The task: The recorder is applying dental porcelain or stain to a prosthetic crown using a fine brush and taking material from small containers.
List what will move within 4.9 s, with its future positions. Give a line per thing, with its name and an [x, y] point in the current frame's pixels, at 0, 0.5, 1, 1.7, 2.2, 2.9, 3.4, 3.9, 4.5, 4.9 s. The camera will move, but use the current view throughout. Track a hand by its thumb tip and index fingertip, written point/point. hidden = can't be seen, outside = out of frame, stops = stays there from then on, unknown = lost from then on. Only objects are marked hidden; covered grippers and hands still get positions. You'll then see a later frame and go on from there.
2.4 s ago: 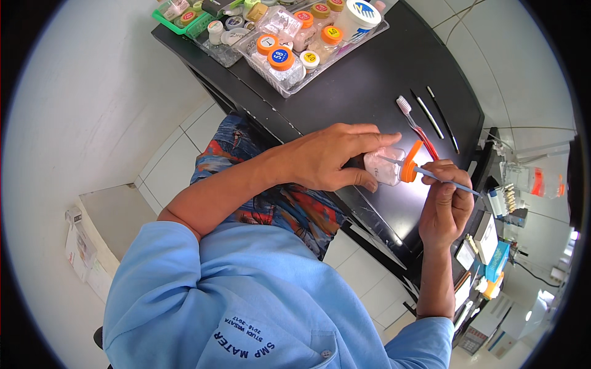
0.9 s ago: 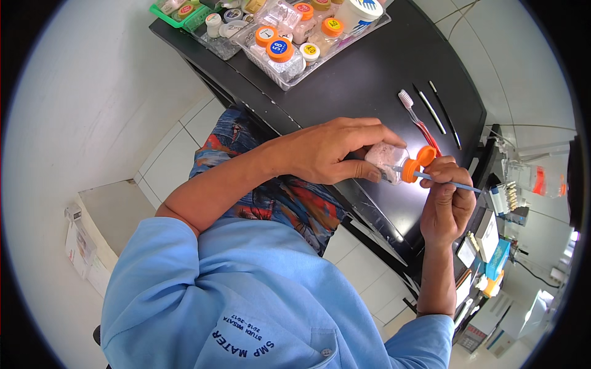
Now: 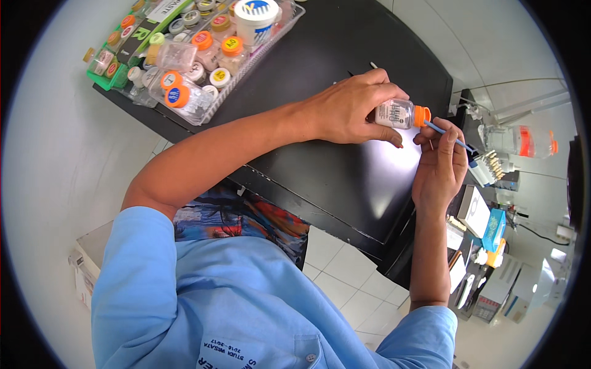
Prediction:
clear powder bottle with orange flip cap: [402, 114] [379, 132] [381, 151] [382, 145] [385, 145] [378, 154] [383, 152] [382, 160] [383, 162] [384, 154]
thin blue-handled tool: [447, 135] [431, 150] [433, 160] [433, 161] [436, 162] [431, 165] [434, 165] stops
left hand: [397, 144]/[403, 100] [365, 163]/[388, 115] [359, 182]/[385, 130] [367, 172]/[382, 130] [366, 177]/[403, 120] [355, 170]/[398, 127] [368, 170]/[393, 134] [359, 179]/[395, 126] [360, 179]/[386, 140] [360, 174]/[388, 138]
right hand: [453, 132]/[435, 120] [441, 151]/[423, 138] [438, 159]/[420, 154] [442, 163]/[425, 158] [440, 163]/[425, 157] [438, 164]/[422, 162] [444, 164]/[428, 162] [442, 164]/[426, 163] [445, 163]/[425, 165] [450, 161]/[430, 161]

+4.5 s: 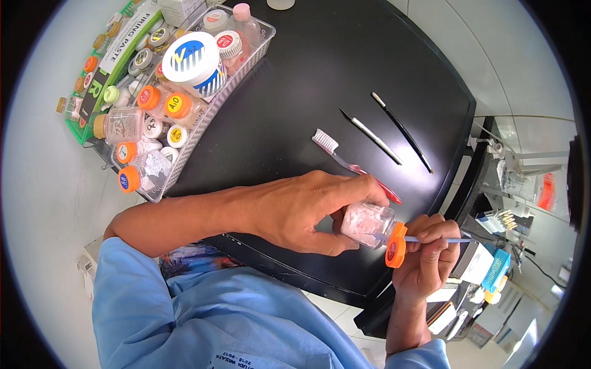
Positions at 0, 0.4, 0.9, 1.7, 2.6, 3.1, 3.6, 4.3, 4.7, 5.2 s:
clear powder bottle with orange flip cap: [374, 227] [376, 220] [377, 218] [374, 214] [372, 220] [371, 218] [376, 208] [369, 219] [367, 224] [371, 215]
thin blue-handled tool: [434, 240] [437, 235] [434, 239] [441, 240] [430, 249] [427, 249] [429, 241] [423, 247] [427, 247] [422, 247]
left hand: [344, 245]/[383, 198] [345, 239]/[384, 200] [348, 236]/[393, 192] [348, 235]/[374, 194] [346, 237]/[372, 198] [344, 233]/[371, 196] [343, 227]/[388, 184] [339, 234]/[381, 195] [338, 235]/[379, 200] [343, 228]/[387, 186]
right hand: [443, 241]/[421, 236] [452, 236]/[429, 230] [446, 241]/[427, 232] [462, 253]/[443, 238] [437, 255]/[422, 240] [439, 252]/[423, 237] [436, 250]/[421, 234] [437, 252]/[418, 239] [439, 255]/[418, 241] [433, 256]/[417, 238]

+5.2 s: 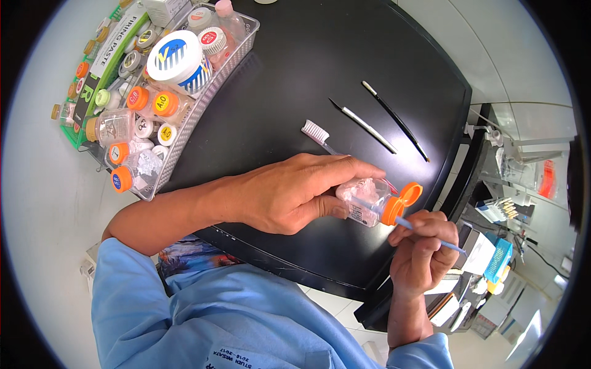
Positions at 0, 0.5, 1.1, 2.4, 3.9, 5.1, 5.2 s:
clear powder bottle with orange flip cap: [371, 202] [368, 211] [377, 192] [325, 221] [319, 223] [326, 225] [325, 223]
thin blue-handled tool: [424, 232] [422, 237] [435, 214] [383, 250] [385, 239] [390, 242] [388, 243]
left hand: [344, 216]/[386, 173] [342, 232]/[388, 172] [349, 209]/[390, 173] [311, 237]/[320, 198] [306, 240]/[334, 195] [314, 247]/[320, 207] [314, 245]/[317, 203]
right hand: [435, 242]/[418, 224] [436, 240]/[415, 231] [451, 217]/[430, 204] [381, 251]/[367, 235] [383, 243]/[371, 227] [395, 247]/[378, 232] [388, 246]/[372, 231]

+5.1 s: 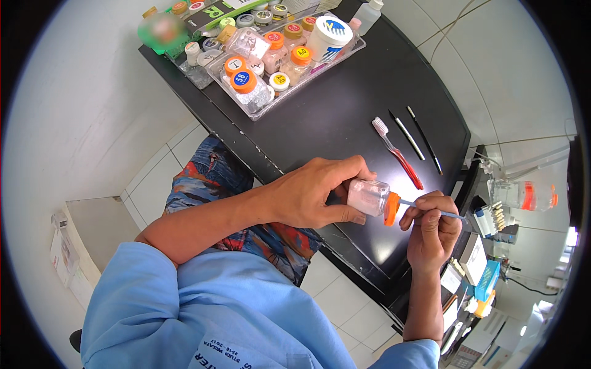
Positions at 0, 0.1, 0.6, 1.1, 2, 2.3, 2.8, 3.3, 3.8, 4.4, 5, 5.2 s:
left hand: [358, 221]/[370, 183] [360, 217]/[368, 179] [360, 222]/[367, 182] [363, 222]/[367, 185] [361, 221]/[385, 175] [355, 219]/[382, 168] [360, 215]/[371, 176] [364, 225]/[371, 190] [362, 228]/[357, 201] [360, 231]/[370, 193] [355, 231]/[370, 191] [354, 229]/[373, 188]

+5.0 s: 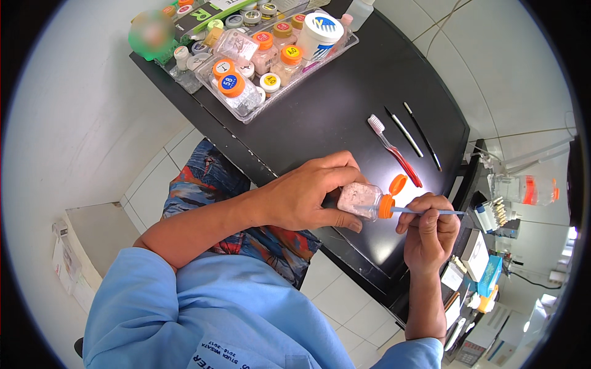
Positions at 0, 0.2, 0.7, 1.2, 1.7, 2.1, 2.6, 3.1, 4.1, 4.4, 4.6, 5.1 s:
thin blue-handled tool: [423, 211] [423, 213] [418, 209] [422, 216] [423, 218] [415, 214] [414, 220] [418, 225] [422, 221] [416, 232] [410, 229] [414, 222]
left hand: [352, 233]/[367, 191] [351, 231]/[369, 188] [352, 225]/[359, 186] [355, 226]/[370, 182] [351, 220]/[373, 179] [348, 222]/[369, 187] [347, 225]/[370, 186] [350, 232]/[373, 189] [348, 218]/[379, 174] [351, 214]/[364, 183] [347, 219]/[359, 181] [351, 230]/[364, 185]
right hand: [431, 211]/[411, 206] [427, 213]/[409, 205] [424, 210]/[405, 203] [422, 215]/[404, 212] [423, 214]/[406, 208] [421, 211]/[401, 206] [411, 218]/[394, 215] [414, 223]/[398, 221] [414, 215]/[404, 211] [394, 223]/[393, 217] [398, 223]/[394, 218] [410, 218]/[400, 212]

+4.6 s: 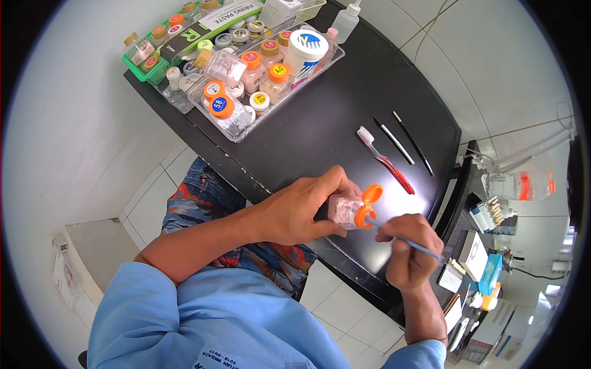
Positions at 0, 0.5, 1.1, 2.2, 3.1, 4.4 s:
thin blue-handled tool: [403, 238] [407, 231] [407, 229] [412, 228] [410, 230] [414, 224]
left hand: [341, 230]/[351, 193] [345, 241]/[356, 196] [344, 241]/[358, 199] [347, 251]/[349, 199] [348, 251]/[358, 210] [350, 247]/[359, 202]
right hand: [391, 232]/[386, 228] [402, 227]/[392, 221] [407, 228]/[393, 226] [423, 227]/[404, 220] [404, 228]/[387, 225] [424, 227]/[403, 223]

